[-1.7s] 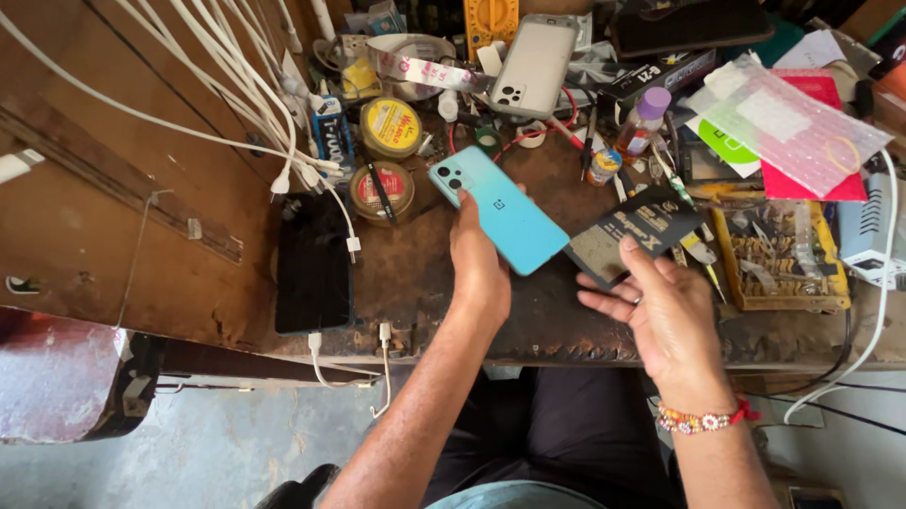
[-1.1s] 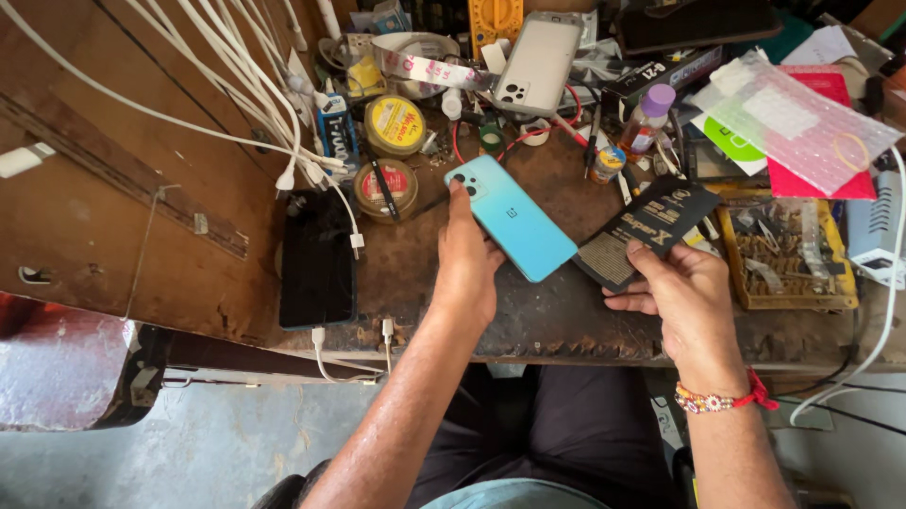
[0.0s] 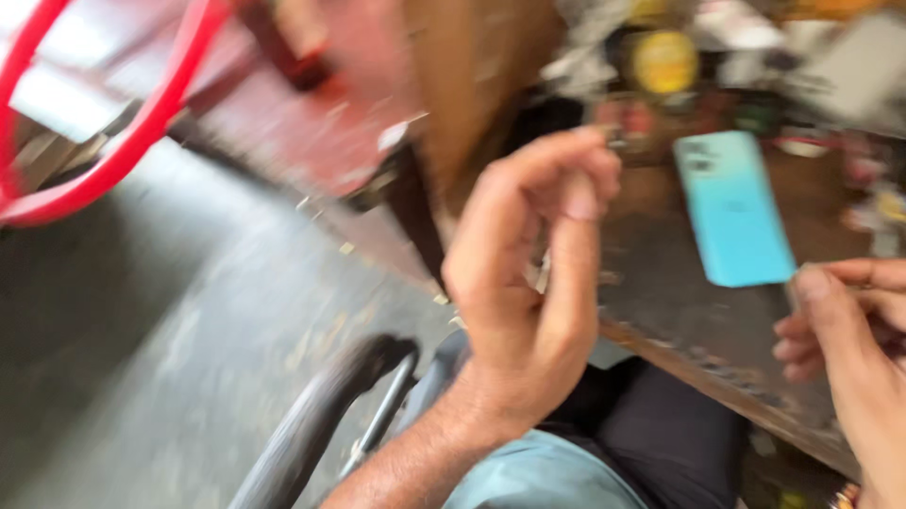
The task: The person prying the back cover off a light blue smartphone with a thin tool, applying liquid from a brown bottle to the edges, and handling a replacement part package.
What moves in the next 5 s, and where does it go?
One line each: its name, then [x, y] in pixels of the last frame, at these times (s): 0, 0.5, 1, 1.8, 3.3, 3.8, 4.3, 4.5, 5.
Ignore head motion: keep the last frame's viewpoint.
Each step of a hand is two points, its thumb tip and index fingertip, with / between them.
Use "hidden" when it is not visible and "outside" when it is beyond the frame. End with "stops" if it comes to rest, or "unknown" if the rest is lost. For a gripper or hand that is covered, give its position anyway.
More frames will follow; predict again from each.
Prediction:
brown bottle: hidden hidden hidden [674, 216] [650, 251] [687, 200] [661, 220] [641, 222] [655, 224]
white bottle cap: hidden hidden hidden [683, 152] [659, 187] [678, 140] [654, 160] [627, 157] [505, 200]
right hand: [795, 279]/[814, 277] [625, 153]/[681, 31] [640, 221]/[657, 159] [661, 254]/[697, 185] [628, 290]/[636, 218] [636, 229]/[662, 185] [609, 258]/[641, 195] [594, 258]/[624, 190] [625, 258]/[656, 216]

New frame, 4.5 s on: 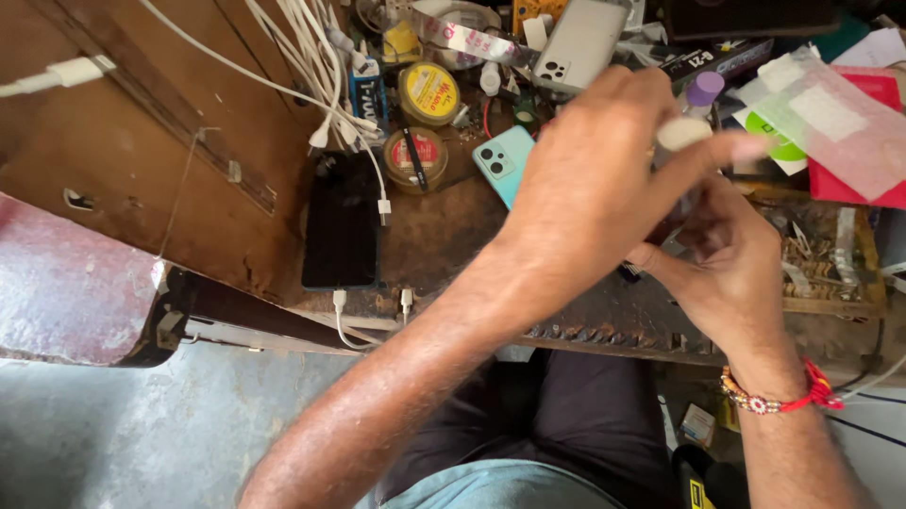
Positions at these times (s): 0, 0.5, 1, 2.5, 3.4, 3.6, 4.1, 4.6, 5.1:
light blue smartphone: [507, 167] [507, 167] [541, 193] [560, 173] [530, 155] stops
black Super X card: hidden [647, 236] [647, 236] [672, 228] [584, 206] [588, 206] [594, 210] [593, 211] [585, 214]
brown bottle: [679, 212] [694, 215] [736, 227] [822, 221] [705, 167] [706, 159] [690, 153] [689, 146] [687, 145]
white bottle cap: [684, 139] [543, 179] [458, 203] stops
left hand: [725, 145]/[657, 121] [489, 210]/[465, 176] [541, 170]/[498, 180] [523, 139]/[551, 134] [459, 140]/[549, 105] stops
right hand: [627, 245]/[664, 179] [658, 248]/[696, 207] [693, 254]/[743, 206] [780, 244]/[811, 207] [739, 197]/[715, 123] [759, 171]/[716, 110] [762, 155]/[699, 105] [761, 141]/[701, 99] [774, 141]/[702, 99]

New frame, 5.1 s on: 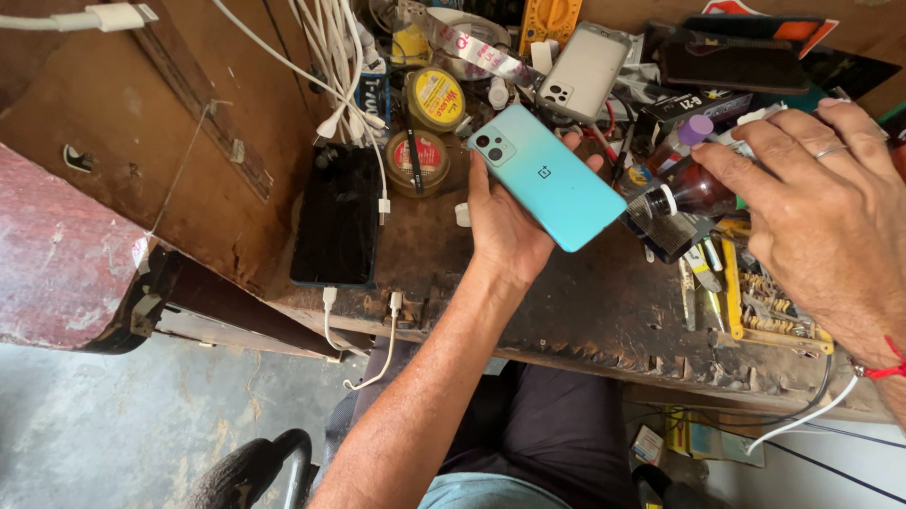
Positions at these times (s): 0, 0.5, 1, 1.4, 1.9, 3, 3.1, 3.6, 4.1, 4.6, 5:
light blue smartphone: [546, 177] [546, 175] [544, 174] [544, 165] [549, 164] [551, 153] [557, 149] [564, 140] [558, 143] [549, 154] [555, 153]
black Super X card: [671, 232] [672, 232] [676, 229] [684, 189] [686, 193] [716, 167] [737, 158] [788, 137] [797, 119] [775, 181] [770, 185]
brown bottle: [698, 185] [696, 186] [699, 180] [807, 191] [712, 267] [679, 267] stops
left hand: [469, 155]/[554, 132] [469, 152]/[553, 131] [469, 152]/[546, 126] [464, 142]/[544, 111] [475, 143]/[545, 109] [474, 132]/[551, 96] [476, 131]/[556, 90] [475, 119]/[565, 70] [468, 128]/[564, 81] [464, 129]/[562, 88] [470, 123]/[575, 82]
right hand: [767, 191]/[709, 146] [761, 200]/[704, 146] [760, 177]/[713, 138] [739, 226]/[812, 151] [666, 283]/[725, 256] [830, 231]/[818, 213] [826, 201]/[798, 192] [760, 185]/[776, 165] [718, 184]/[720, 170] [662, 212]/[668, 204] [656, 216]/[663, 209]

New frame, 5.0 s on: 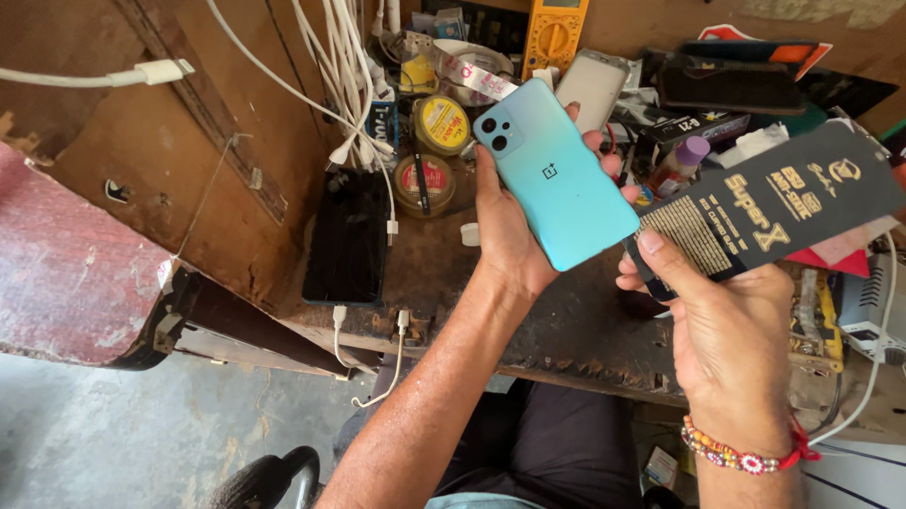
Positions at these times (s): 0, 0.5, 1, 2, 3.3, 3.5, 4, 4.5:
light blue smartphone: [555, 174] [553, 178] [551, 181] [549, 182] [531, 177] [532, 173] [527, 172] [510, 172]
black Super X card: [762, 208] [750, 222] [733, 226] [720, 235] [696, 225] [698, 227] [694, 232] [670, 231]
left hand: [474, 146]/[574, 107] [472, 148]/[569, 113] [470, 159]/[565, 123] [464, 164]/[560, 132] [449, 163]/[533, 122] [449, 160]/[532, 122] [445, 168]/[535, 127] [425, 165]/[497, 121]
right hand: [653, 236]/[659, 230] [637, 243]/[642, 239] [630, 244]/[634, 243] [615, 250]/[622, 244] [599, 245]/[605, 229] [596, 248]/[604, 225] [591, 249]/[607, 225] [594, 241]/[597, 233]

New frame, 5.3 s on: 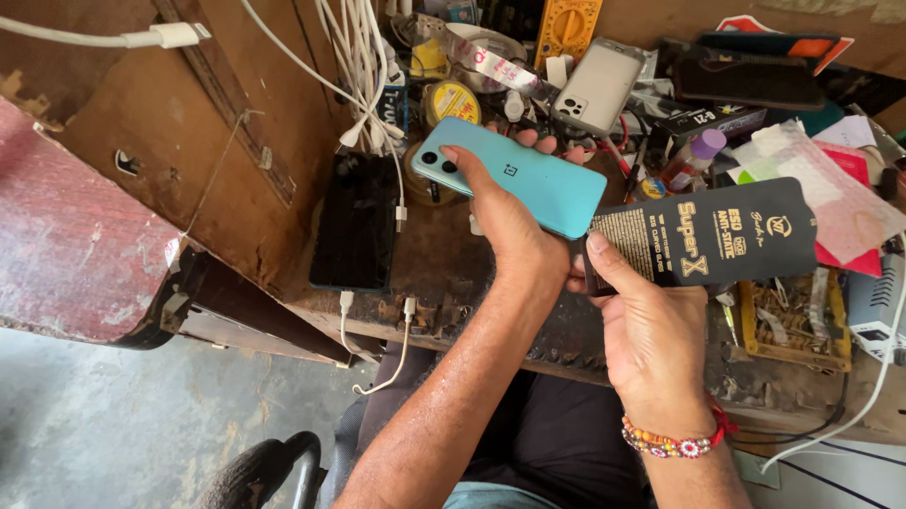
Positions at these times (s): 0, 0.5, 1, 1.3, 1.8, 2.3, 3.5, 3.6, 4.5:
light blue smartphone: [510, 177] [502, 169] [496, 154] [490, 151] [492, 152] [558, 171] [550, 170] stops
black Super X card: [701, 236] [687, 225] [668, 215] [660, 209] [614, 218] [706, 256] [691, 248] stops
brown bottle: [718, 266] [718, 266] [718, 266] [718, 266] [812, 243] [727, 207] [655, 195] [652, 195] [667, 193]
left hand: [445, 149]/[503, 127] [443, 143]/[488, 119] [415, 149]/[457, 109] [413, 146]/[459, 103] [423, 145]/[465, 113] [485, 154]/[544, 129] stops
right hand: [598, 242]/[606, 230] [600, 226]/[601, 219] [644, 305]/[635, 286] [669, 290]/[772, 265] [741, 260]/[845, 209] [758, 227]/[755, 159] [729, 183]/[684, 149] [729, 183]/[683, 149] [733, 188]/[703, 145]

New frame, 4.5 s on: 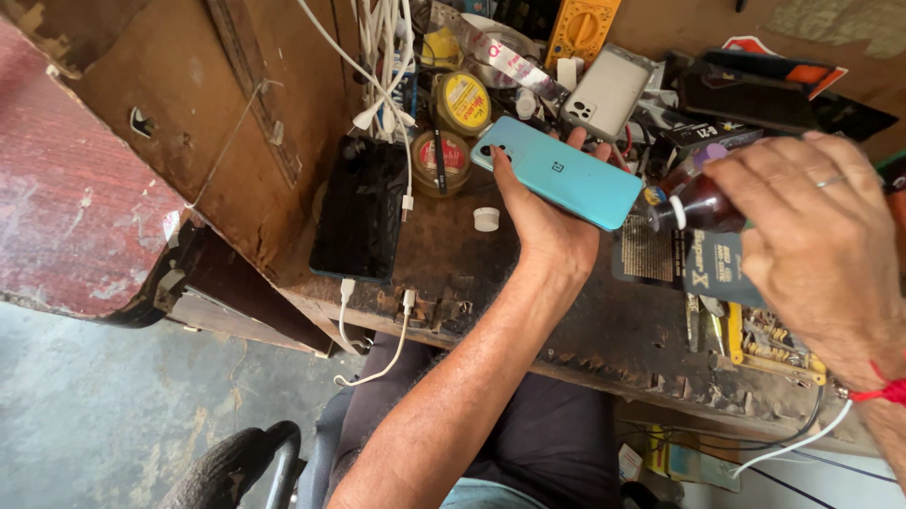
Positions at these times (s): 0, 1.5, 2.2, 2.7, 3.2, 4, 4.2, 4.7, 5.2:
light blue smartphone: [558, 173] [508, 139] [498, 138] [494, 129] [483, 144] [522, 171] [520, 172] [509, 189] [502, 208]
black Super X card: [689, 260] [616, 200] [606, 200] [610, 195] [674, 209] [690, 265] [686, 266] [674, 256] [658, 262]
brown bottle: [708, 204] [691, 229] [677, 197] stops
left hand: [494, 157]/[552, 132] [441, 122]/[496, 95] [433, 123]/[485, 94] [426, 113]/[488, 79] [428, 125]/[474, 91] [483, 150]/[512, 118] [485, 152]/[510, 116] [441, 153]/[486, 132] [448, 168]/[480, 166]
right hand: [745, 207]/[722, 162] [647, 226]/[706, 213] [664, 230]/[715, 219] [630, 236]/[590, 245] [592, 232]/[582, 237] [606, 251]/[609, 249] [608, 252]/[607, 249] [621, 249]/[614, 254] [613, 250]/[606, 259]

